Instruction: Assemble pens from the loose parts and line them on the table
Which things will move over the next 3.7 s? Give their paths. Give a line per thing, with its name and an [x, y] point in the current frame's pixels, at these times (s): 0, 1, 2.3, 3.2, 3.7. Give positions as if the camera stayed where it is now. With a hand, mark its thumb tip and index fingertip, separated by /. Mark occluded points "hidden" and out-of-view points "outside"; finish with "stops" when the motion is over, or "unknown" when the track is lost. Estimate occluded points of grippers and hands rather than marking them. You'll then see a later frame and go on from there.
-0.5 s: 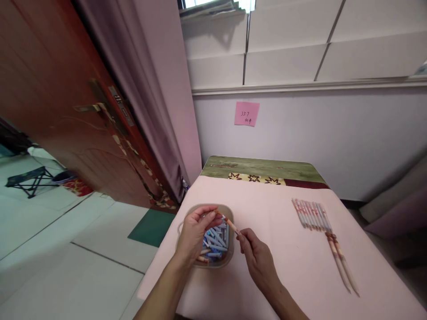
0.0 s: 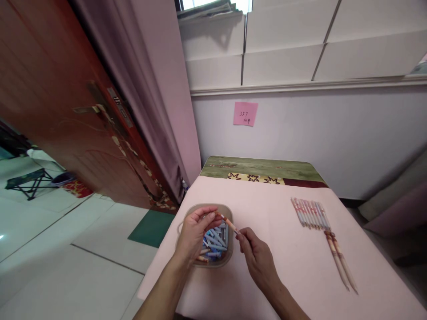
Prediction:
peach pen with brown topper: [232, 226] [234, 230] [286, 237] [332, 252] [331, 254]
left hand: [217, 213]/[217, 209] [224, 218]/[223, 214] [239, 227]/[233, 218] [214, 237]/[212, 234] [183, 227]/[182, 225]
right hand: [240, 235]/[237, 242] [241, 237]/[236, 246] [291, 247]/[288, 248] [335, 252]/[335, 255] [336, 257]/[337, 257]

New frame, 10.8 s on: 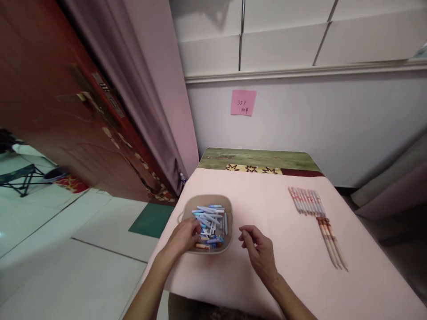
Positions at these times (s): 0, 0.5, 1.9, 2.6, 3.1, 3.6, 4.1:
cream tapered pen barrel: hidden hidden [186, 215] [189, 215] [190, 214] [187, 219] [194, 224]
peach pen barrel with orange end: [202, 246] [202, 246] hidden [215, 215] [217, 213] [216, 214] [207, 220]
left hand: [195, 236]/[199, 235] [198, 231]/[200, 233] [191, 217]/[189, 216] [191, 215]/[191, 213] [193, 216]/[193, 216] [190, 217]/[189, 218] [207, 221]/[208, 221]
right hand: [244, 233]/[240, 231] [244, 234]/[239, 233] [198, 247]/[204, 241] [219, 219]/[215, 210] [220, 214]/[215, 210] [217, 215]/[215, 213] [209, 225]/[212, 224]

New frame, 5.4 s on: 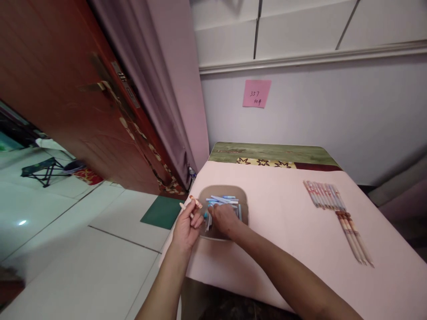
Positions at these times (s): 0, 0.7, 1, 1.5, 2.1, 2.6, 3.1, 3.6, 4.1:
cream tapered pen barrel: [185, 209] [192, 208] [189, 207] [189, 209] [206, 212] [204, 215] [201, 215] [206, 218] [207, 220]
peach pen barrel with orange end: [196, 202] [202, 202] [200, 202] [200, 203] [221, 207] [220, 209] [216, 209] [220, 211] [220, 213]
left hand: [196, 201]/[195, 202] [203, 202]/[202, 204] [199, 201]/[199, 201] [200, 202]/[199, 203] [219, 204]/[219, 206] [217, 206]/[218, 210] [217, 208]/[216, 208] [218, 209]/[221, 210] [218, 211]/[221, 212]
right hand: [214, 215]/[212, 212] [233, 197]/[230, 196] [216, 213]/[215, 214] [215, 217]/[213, 220] [233, 211]/[233, 210] [233, 215]/[230, 215] [233, 215]/[231, 214] [235, 216]/[233, 214] [236, 217]/[233, 216]

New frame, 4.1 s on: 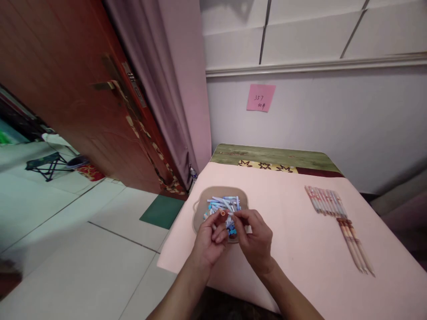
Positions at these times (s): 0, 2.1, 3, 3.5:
cream tapered pen barrel: [208, 220] [190, 217] [212, 222] [208, 218]
peach pen barrel with orange end: [222, 213] [198, 204] [223, 211] [219, 210]
left hand: [219, 211]/[222, 212] [196, 204]/[196, 204] [219, 209]/[220, 210] [218, 209]/[218, 211]

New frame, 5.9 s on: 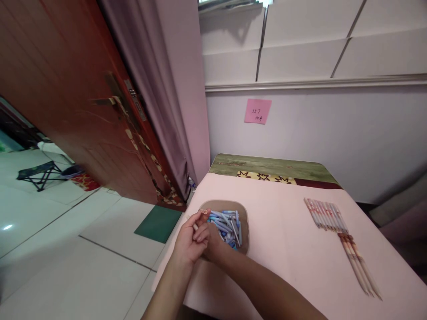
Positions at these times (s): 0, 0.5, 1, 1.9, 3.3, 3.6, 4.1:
cream tapered pen barrel: [195, 227] [212, 228] [225, 233] [221, 235] [177, 239] [208, 233] [210, 229]
peach pen barrel with orange end: [204, 213] [221, 216] [235, 221] [236, 225] [209, 217] [227, 221] [235, 221]
left hand: [200, 213]/[202, 213] [218, 215]/[221, 213] [232, 219]/[234, 221] [234, 223]/[233, 227] [193, 231]/[190, 231] [218, 223]/[221, 227] [230, 223]/[226, 220]
right hand: [188, 226]/[189, 218] [241, 221]/[237, 220] [246, 223]/[242, 223] [241, 228]/[242, 229] [209, 220]/[209, 223] [227, 224]/[226, 221] [240, 225]/[239, 222]

